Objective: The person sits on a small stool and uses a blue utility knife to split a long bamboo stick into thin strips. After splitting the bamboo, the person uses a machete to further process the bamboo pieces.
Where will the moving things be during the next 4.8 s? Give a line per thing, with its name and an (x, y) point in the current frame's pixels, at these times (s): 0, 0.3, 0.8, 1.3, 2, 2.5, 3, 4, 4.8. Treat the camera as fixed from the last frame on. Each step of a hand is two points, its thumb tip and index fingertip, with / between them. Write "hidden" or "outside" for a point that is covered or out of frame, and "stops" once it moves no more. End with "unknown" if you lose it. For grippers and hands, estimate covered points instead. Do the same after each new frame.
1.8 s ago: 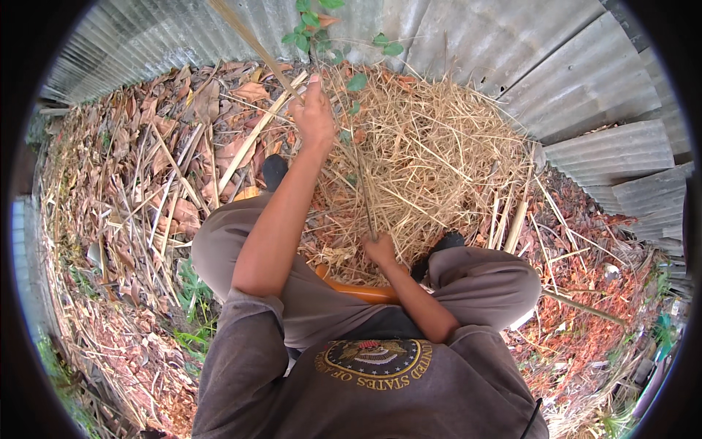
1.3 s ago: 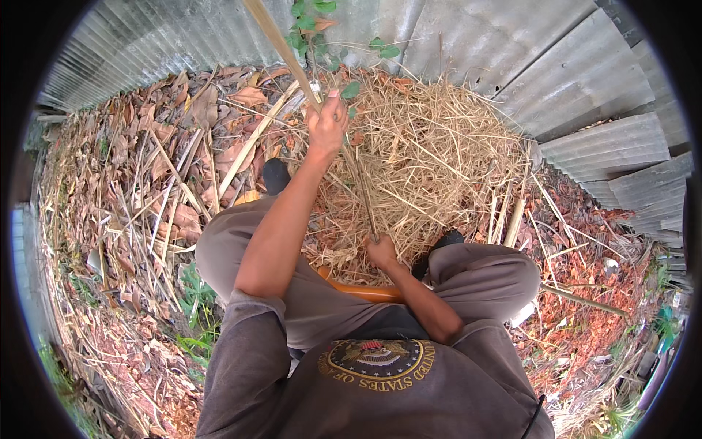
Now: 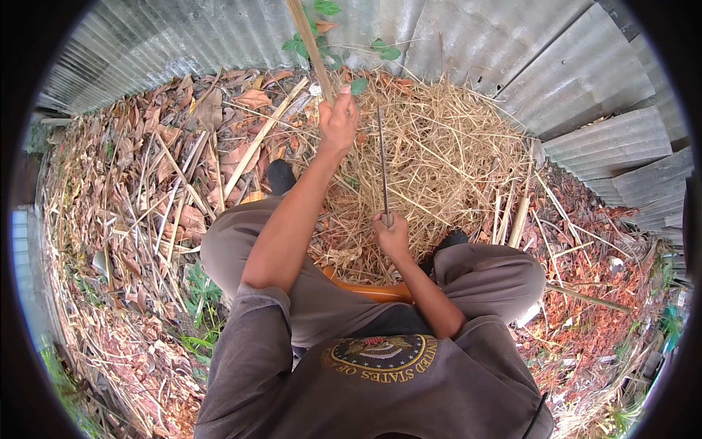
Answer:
long bamboo strip: (327, 90) (328, 90) (336, 88) (340, 86) (338, 83) (323, 72) (214, 152) (379, 216) (332, 249)
dark-bladed machete: (384, 172) (412, 155) (402, 155) (379, 160) (415, 177) (416, 133) (444, 144) (479, 137) (546, 192)
left hand: (348, 88)/(347, 117) (348, 79)/(345, 110) (355, 88)/(354, 116) (353, 86)/(350, 115) (357, 76)/(350, 107) (342, 56)/(337, 94) (99, 136)/(130, 181) (383, 230)/(375, 231) (338, 253)/(346, 260)
right hand: (377, 222)/(377, 223) (383, 224)/(384, 219) (380, 221)/(382, 217) (370, 215)/(370, 216) (375, 221)/(376, 219) (386, 204)/(387, 203) (405, 179)/(394, 181) (427, 185)/(421, 183) (515, 178)/(512, 186)

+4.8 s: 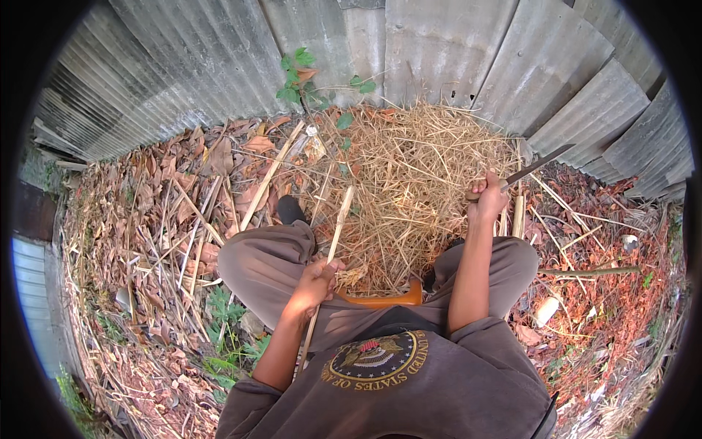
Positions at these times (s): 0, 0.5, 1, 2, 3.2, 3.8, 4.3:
long bamboo strip: (330, 258) (337, 234) (349, 227) (305, 134) (333, 129) (319, 133) (323, 128)
dark-bladed machete: (520, 175) (355, 186) (365, 179) (392, 211) (381, 196) (387, 183) (404, 169)
left hand: (335, 260)/(344, 266) (350, 215)/(357, 222) (357, 227)/(360, 232) (337, 161)/(335, 163) (352, 158)/(348, 162) (343, 158)/(338, 160) (344, 163)/(342, 160)
right hand: (488, 170)/(486, 178) (395, 215)/(419, 212) (420, 206)/(423, 201) (389, 232)/(391, 239) (373, 233)/(374, 236) (373, 217)/(376, 225) (375, 214)/(377, 219)

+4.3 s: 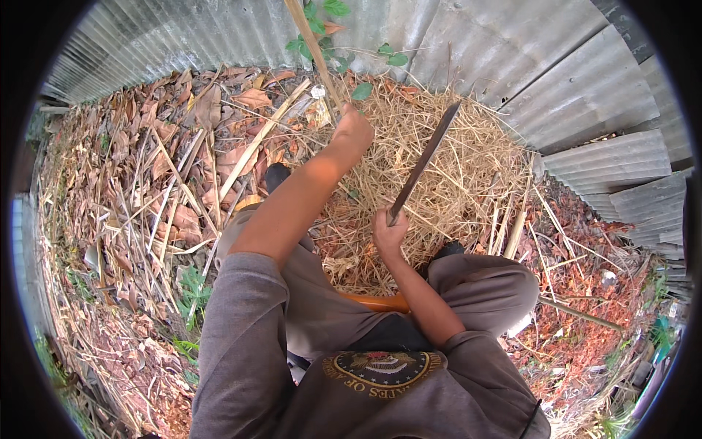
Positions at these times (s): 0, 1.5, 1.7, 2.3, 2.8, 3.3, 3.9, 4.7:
long bamboo strip: (335, 97) (320, 107) (317, 105) (326, 101) (330, 87) (325, 89) (328, 85) (308, 88)
dark-bladed machete: (421, 165) (367, 204) (449, 135) (372, 202) (371, 191) (373, 174) (453, 110) (377, 162)
left hand: (353, 142)/(350, 138) (343, 144)/(340, 137) (342, 146)/(341, 135) (345, 146)/(343, 138) (344, 130)/(344, 124) (338, 133)/(339, 125) (336, 134)/(338, 123) (327, 135)/(330, 125)
right hand: (379, 208)/(381, 214) (368, 220)/(373, 224) (391, 194)/(393, 199) (364, 232)/(367, 231) (369, 223)/(370, 224) (369, 221)/(369, 219) (390, 193)/(393, 189) (375, 220)/(376, 220)

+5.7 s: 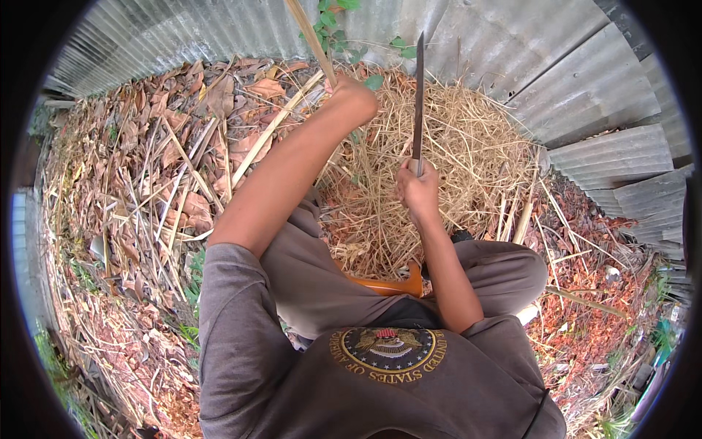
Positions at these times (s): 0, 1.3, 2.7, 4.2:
long bamboo strip: (330, 75) (325, 81) (319, 102) (334, 92)
dark-bladed machete: (419, 110) (379, 189) (410, 160) (407, 137)
left hand: (347, 117)/(349, 109) (342, 126)/(345, 113) (345, 142)/(346, 134) (354, 138)/(354, 127)
right hand: (396, 176)/(400, 173) (380, 227)/(383, 227) (400, 207)/(398, 209) (399, 202)/(398, 198)

